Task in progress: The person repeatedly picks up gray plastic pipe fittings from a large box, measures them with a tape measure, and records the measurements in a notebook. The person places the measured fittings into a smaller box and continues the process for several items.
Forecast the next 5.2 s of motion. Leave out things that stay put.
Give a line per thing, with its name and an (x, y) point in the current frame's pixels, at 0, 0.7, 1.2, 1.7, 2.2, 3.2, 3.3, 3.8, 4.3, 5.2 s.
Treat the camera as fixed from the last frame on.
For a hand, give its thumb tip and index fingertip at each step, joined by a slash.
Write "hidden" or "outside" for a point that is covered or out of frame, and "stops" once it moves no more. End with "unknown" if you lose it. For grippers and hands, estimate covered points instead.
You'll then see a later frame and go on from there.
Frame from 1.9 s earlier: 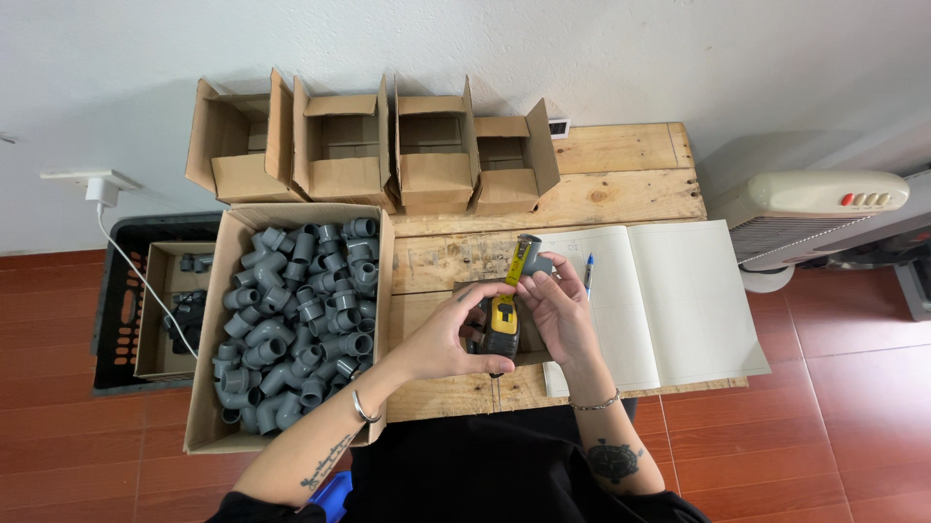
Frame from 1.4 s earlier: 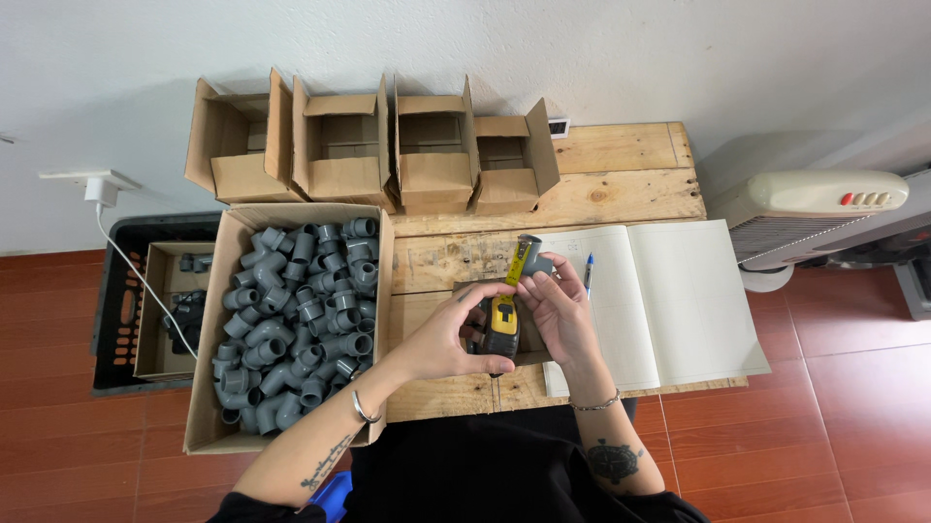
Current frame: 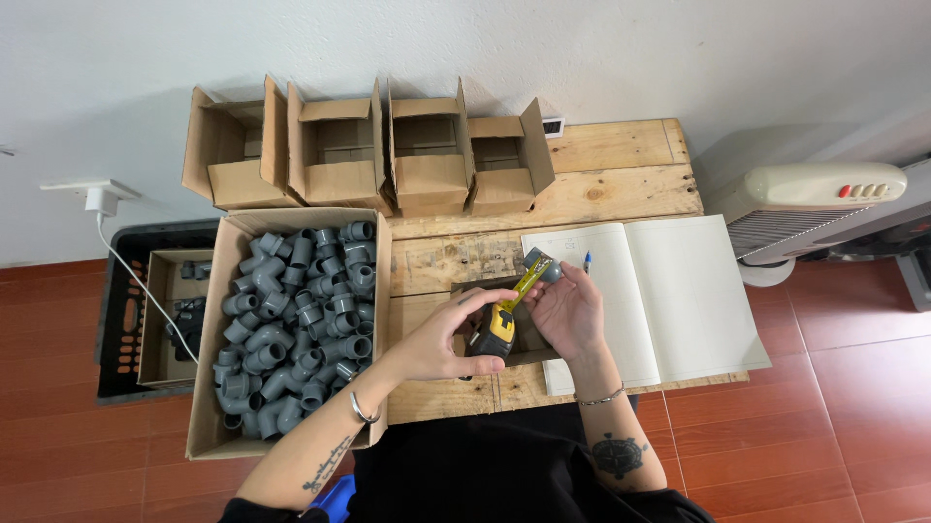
yellow and black tape measure: (495, 331) (492, 329) (492, 327) (491, 326) (489, 324) (437, 307) (438, 302) (431, 297) (424, 291) (424, 291)
gray plastic elbow fitting: (543, 266) (539, 261) (528, 252) (527, 253) (528, 248) (521, 293) (519, 296) (524, 304) (519, 336) (519, 338)
blue ballpoint pen: (586, 264) (586, 264) (586, 264) (586, 264) (586, 264) (586, 264) (586, 264) (586, 264) (586, 264) (587, 290)
left hand: (506, 370)/(515, 295) (507, 369)/(516, 294) (509, 366)/(516, 288) (506, 366)/(512, 290) (504, 365)/(509, 289) (445, 331)/(440, 285) (443, 329)/(442, 284) (477, 312)/(479, 261) (476, 310)/(483, 268) (478, 311)/(484, 280)
right hand: (568, 264)/(544, 274) (565, 261)/(540, 269) (552, 263)/(542, 258) (549, 264)/(544, 261) (551, 262)/(545, 258) (536, 296)/(531, 266) (532, 299)/(526, 273) (528, 308)/(529, 294) (520, 326)/(515, 321) (592, 269)/(585, 262)

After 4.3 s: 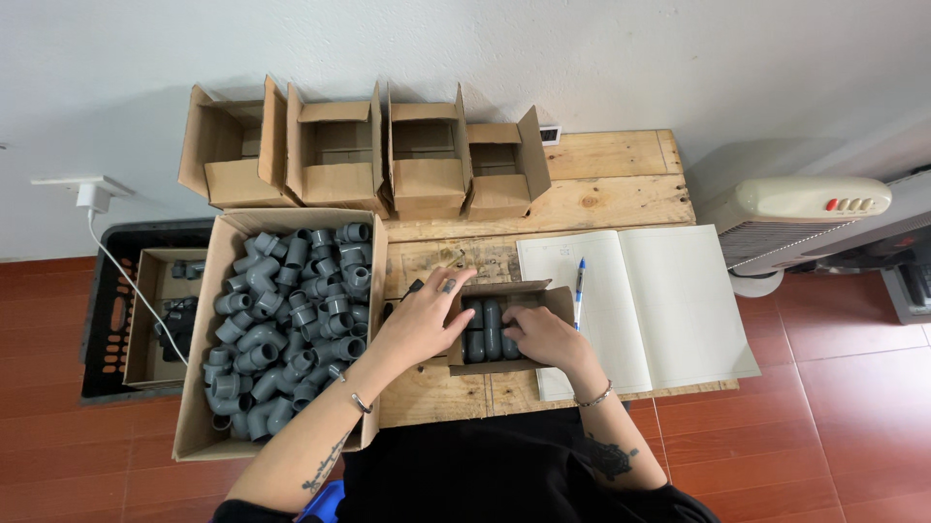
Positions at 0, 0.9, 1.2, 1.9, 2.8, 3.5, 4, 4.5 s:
blue ballpoint pen: (577, 292) (579, 296) (608, 269) (603, 255) (586, 300) stops
left hand: (468, 315)/(476, 272) (471, 315)/(477, 285) (470, 315)/(475, 287) (470, 314)/(476, 285) (471, 313)/(475, 287) (449, 291)/(453, 267) (304, 272)/(309, 260) (252, 341)/(259, 334)
right hand: (512, 331)/(507, 326) (584, 276)/(577, 269) (598, 253)/(601, 244) (578, 256)/(575, 257) (596, 284)/(582, 278) (601, 285)/(578, 275) (583, 290)/(569, 282) (577, 289)/(562, 281)

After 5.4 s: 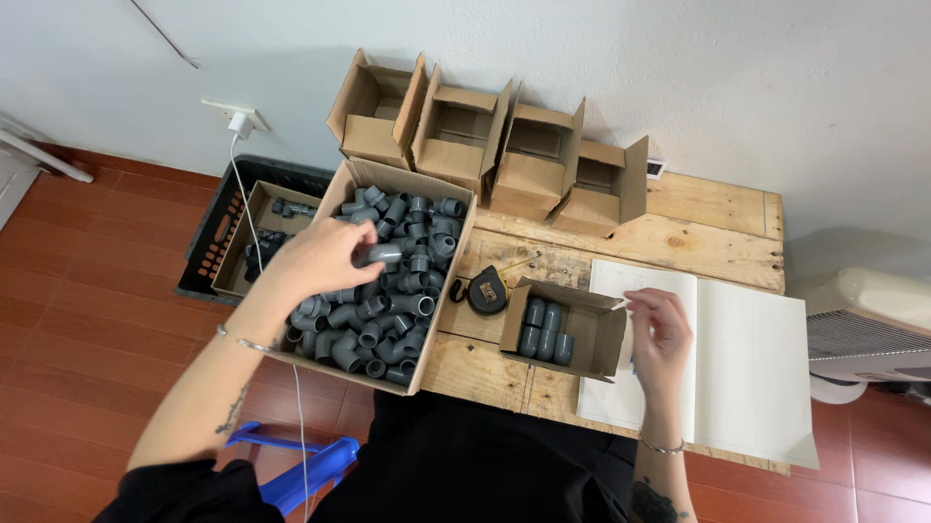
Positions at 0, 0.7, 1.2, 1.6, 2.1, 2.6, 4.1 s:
yellow and black tape measure: (487, 291) (487, 291) (496, 291) (513, 266) (538, 322) stops
gray plastic elbow fitting: (378, 254) (573, 280) (599, 283) (600, 274) (605, 273) (599, 273) (607, 269)
left hand: (374, 276)/(361, 262) (526, 274)/(522, 263) (494, 323)/(501, 274) (523, 292)/(528, 240) (538, 349)/(562, 295) stops
right hand: (641, 307)/(628, 292) (563, 298)/(578, 267) (591, 291)/(609, 268) (593, 282)/(607, 259) (592, 282)/(608, 257) (586, 282)/(600, 254) (599, 277)/(601, 259)

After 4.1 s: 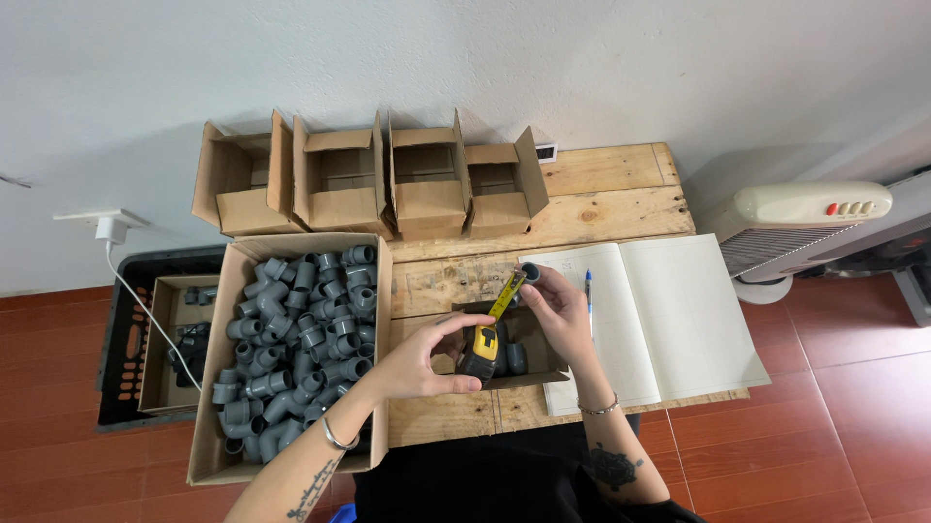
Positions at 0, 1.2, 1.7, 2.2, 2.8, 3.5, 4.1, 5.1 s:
gray plastic elbow fitting: (528, 275) (528, 275) (530, 270) (532, 272) (532, 273) (532, 272) (517, 278) (507, 282)
right hand: (522, 286)/(520, 266) (527, 285)/(521, 267) (533, 274)/(524, 261) (539, 270)/(525, 262) (538, 270)/(524, 262) (537, 271)/(527, 262) (528, 286)/(522, 256) (527, 284)/(514, 267)

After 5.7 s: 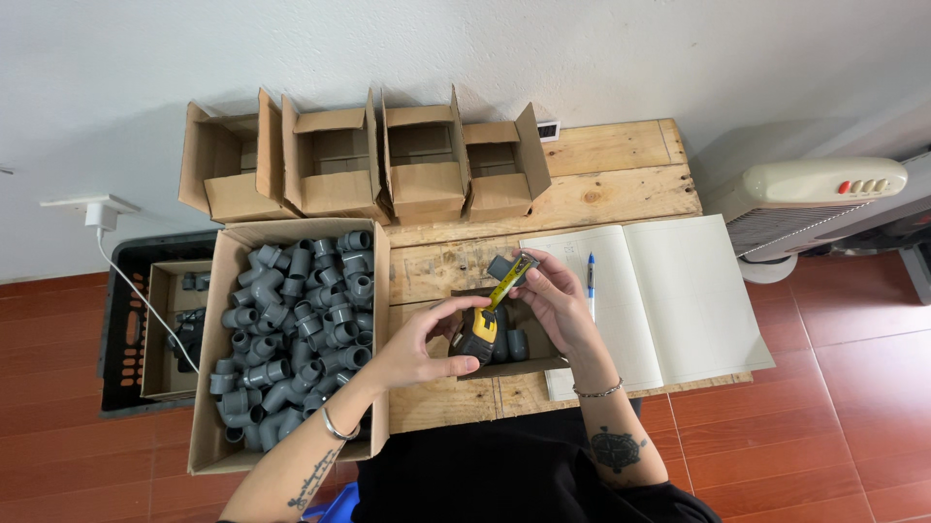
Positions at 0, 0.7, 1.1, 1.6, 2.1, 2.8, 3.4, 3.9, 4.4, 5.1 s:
yellow and black tape measure: (479, 334) (483, 331) (486, 333) (488, 334) (488, 335) (464, 320) (468, 328) stops
gray plastic elbow fitting: (509, 269) (510, 263) (512, 264) (512, 263) (513, 264) (526, 263) (530, 265) (529, 266) (529, 266) (525, 256)
left hand: (483, 372)/(489, 302) (488, 370)/(483, 288) (490, 378)/(487, 295) (492, 378)/(488, 295) (492, 378)/(489, 295) (472, 354)/(475, 281) (476, 362)/(479, 290) (472, 359)/(479, 290) (472, 357)/(479, 291) (481, 365)/(483, 295)
right hand: (530, 270)/(517, 252) (519, 281)/(526, 261) (517, 283)/(528, 264) (517, 282)/(529, 265) (518, 282)/(529, 265) (548, 266)/(531, 251) (552, 269)/(529, 253) (552, 266)/(527, 254) (552, 267)/(528, 254) (548, 267)/(538, 267)

